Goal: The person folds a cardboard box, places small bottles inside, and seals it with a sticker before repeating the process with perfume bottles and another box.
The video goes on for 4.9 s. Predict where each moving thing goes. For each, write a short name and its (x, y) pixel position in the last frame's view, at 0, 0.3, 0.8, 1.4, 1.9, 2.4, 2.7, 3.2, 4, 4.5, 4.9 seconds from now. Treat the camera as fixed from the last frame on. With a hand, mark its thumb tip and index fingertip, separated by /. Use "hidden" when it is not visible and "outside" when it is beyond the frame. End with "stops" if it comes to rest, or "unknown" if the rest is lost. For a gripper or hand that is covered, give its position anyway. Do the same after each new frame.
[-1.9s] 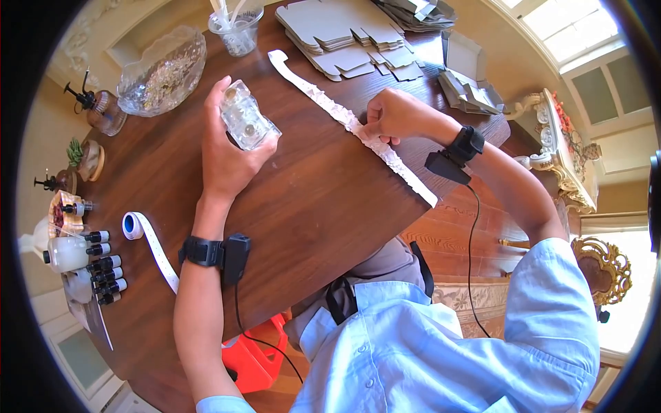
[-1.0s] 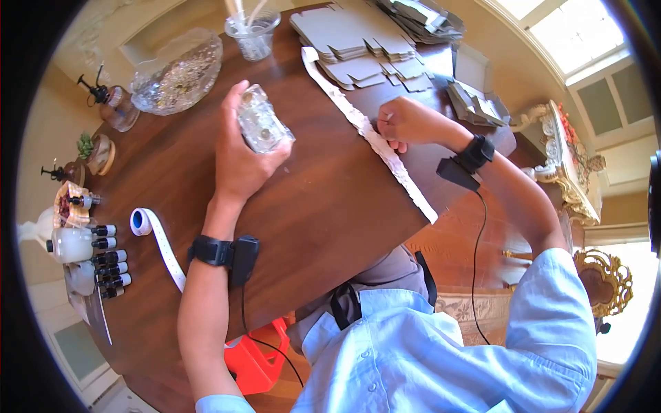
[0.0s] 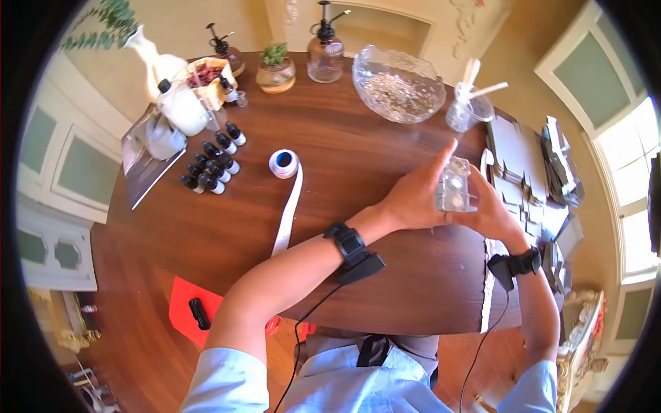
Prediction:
clear wrapped pack of glass perfume bottles: (455, 186) (454, 183) (445, 174) (433, 172) (435, 169) (433, 168) (416, 162) (336, 106) (307, 80) (310, 83) (319, 94)
left hand: (466, 224)/(448, 139) (463, 217)/(444, 135) (451, 206)/(444, 141) (444, 205)/(439, 157) (439, 201)/(439, 157) (439, 198)/(436, 152) (430, 187)/(417, 148) (359, 125)/(325, 106) (336, 99)/(283, 79) (339, 104)/(281, 80) (486, 155)/(489, 83)
right hand: (447, 219)/(458, 162) (444, 217)/(454, 167) (460, 225)/(481, 177) (419, 210)/(447, 165) (426, 188)/(449, 146) (421, 186)/(445, 146) (419, 212)/(439, 177) (392, 257)/(408, 215) unknown

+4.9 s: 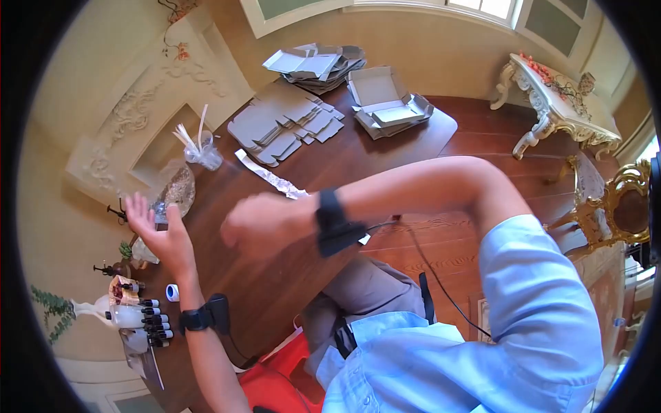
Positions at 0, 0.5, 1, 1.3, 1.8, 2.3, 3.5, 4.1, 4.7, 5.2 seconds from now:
gray folding cardboard box: (386, 101) (379, 101) (272, 155) (209, 226) (222, 246) (227, 243) (229, 228) (227, 219) (222, 212) (218, 210)
left hand: (167, 205)/(129, 196) (241, 195)/(218, 168) (231, 204)/(227, 183) (183, 260)/(187, 232) (208, 278)/(199, 262) (217, 280)/(209, 261) (225, 265)/(216, 258) (223, 266)/(213, 247) (208, 252)/(194, 239) (205, 251)/(197, 242)
right hand: (255, 243)/(247, 237) (407, 120)/(398, 114) (314, 173)/(302, 173) (244, 233)/(226, 236) (246, 252)/(236, 257) (246, 263)/(241, 265) (231, 265)/(234, 263) (220, 246)/(223, 247) (208, 239)/(214, 242) (200, 238)/(201, 238)

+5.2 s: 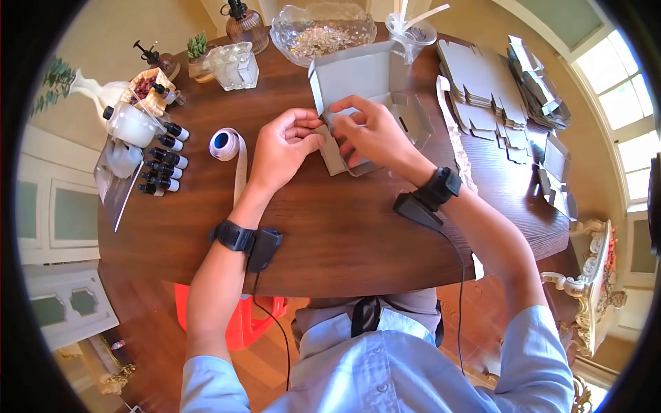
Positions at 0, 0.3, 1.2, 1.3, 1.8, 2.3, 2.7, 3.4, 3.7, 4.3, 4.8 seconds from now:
gray folding cardboard box: (370, 105) (369, 104) (348, 112) (343, 103) (339, 124) (347, 147) (332, 150) (328, 137) (329, 136) (330, 146) (326, 157)
left hand: (321, 137)/(317, 117) (317, 140)/(314, 117) (287, 115)/(286, 92) (286, 113)/(280, 84) (280, 108)/(278, 86) (301, 118)/(297, 92) (298, 123)/(297, 96) (280, 104)/(291, 85) (286, 111)/(297, 88) (291, 128)/(302, 110) (288, 132)/(296, 119)
right hand: (339, 123)/(332, 120) (346, 119)/(338, 119) (362, 102)/(358, 82) (358, 97)/(355, 79) (369, 157)/(362, 112) (383, 77)/(348, 88) (344, 76)/(329, 93) (324, 64)/(319, 87) (331, 59)/(314, 79) (331, 65)/(314, 88) (319, 76)/(312, 96)

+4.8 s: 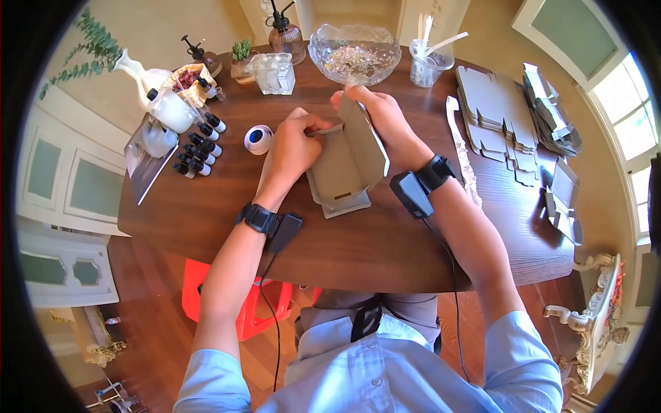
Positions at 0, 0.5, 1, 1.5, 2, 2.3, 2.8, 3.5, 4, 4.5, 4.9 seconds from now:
gray folding cardboard box: (347, 160) (349, 163) (358, 162) (366, 160) (369, 172) (373, 178) (375, 186) (363, 173) (387, 158) (368, 194) (365, 185)
left hand: (316, 136)/(324, 126) (325, 137)/(336, 123) (321, 138)/(324, 102) (332, 125)/(337, 113) (335, 134)/(344, 130) (344, 139)/(355, 134) (347, 139)/(356, 133) (337, 132)/(348, 116) (347, 138)/(353, 115) (352, 140)/(355, 131) (319, 114)/(336, 134)
right hand: (348, 89)/(340, 106) (346, 99)/(328, 105) (368, 91)/(348, 96) (377, 90)/(357, 99) (357, 103)/(347, 118) (364, 140)/(369, 136) (369, 153)/(370, 138) (372, 135)/(367, 123) (415, 158)/(419, 160) (376, 141)/(372, 134) (367, 134)/(366, 137)

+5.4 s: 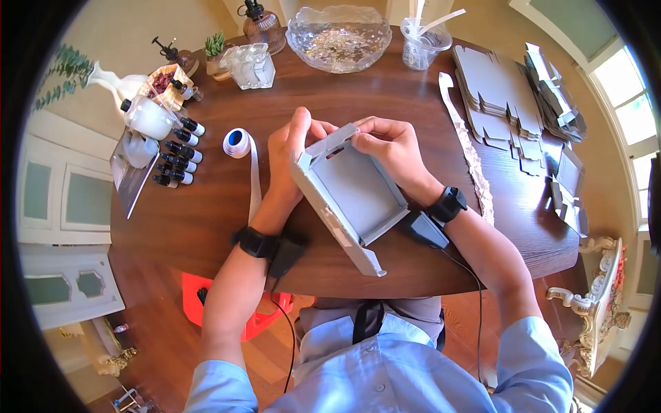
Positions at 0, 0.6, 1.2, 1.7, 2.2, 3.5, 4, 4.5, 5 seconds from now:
gray folding cardboard box: (348, 191) (353, 189) (358, 193) (370, 159) (335, 129) (345, 154) (345, 152) (351, 149) (353, 135)
left hand: (299, 109)/(322, 137) (319, 135)/(339, 128) (327, 137)/(340, 132) (339, 201)/(335, 98) (319, 134)/(310, 113) (321, 137)/(321, 142) (324, 138)/(323, 141) (322, 136)/(323, 132) (328, 134)/(332, 143)
right hand: (353, 137)/(349, 139) (366, 128)/(366, 128) (366, 125)/(364, 126) (389, 107)/(382, 106) (385, 110)/(385, 114) (366, 136)/(363, 138) (376, 144)/(366, 141) (371, 133)/(359, 137) (379, 114)/(376, 133)

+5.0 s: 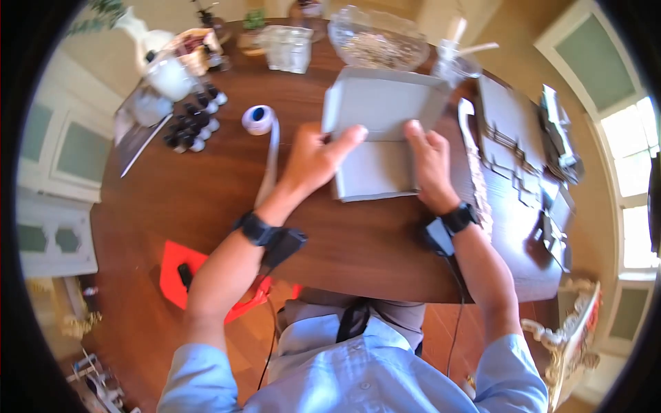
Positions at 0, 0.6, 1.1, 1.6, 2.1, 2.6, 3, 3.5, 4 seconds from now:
gray folding cardboard box: (380, 136) (389, 128) (387, 128) (380, 129) (389, 127) (397, 120) (396, 129) stops
pair of small dark bottles with white labels: (184, 141) (184, 141) (189, 134) (195, 146) (406, 165) (413, 167) (410, 160) stops
pair of small dark bottles with white labels: (212, 99) (212, 99) (212, 99) (212, 99) (212, 99) (212, 99) (212, 99) (209, 97) (231, 77)
left hand: (361, 129)/(360, 139) (277, 107)/(279, 95) (192, 132)/(185, 123) (194, 133)/(194, 125) (415, 145)/(409, 139) (403, 140)/(400, 127) (267, 103)/(263, 97) (208, 93)/(209, 81) (221, 66)/(230, 55)
right hand: (407, 122)/(399, 139) (417, 117)/(411, 135) (416, 117)/(410, 132) (411, 119)/(409, 135) (426, 117)/(410, 129) (408, 129)/(407, 123) stops

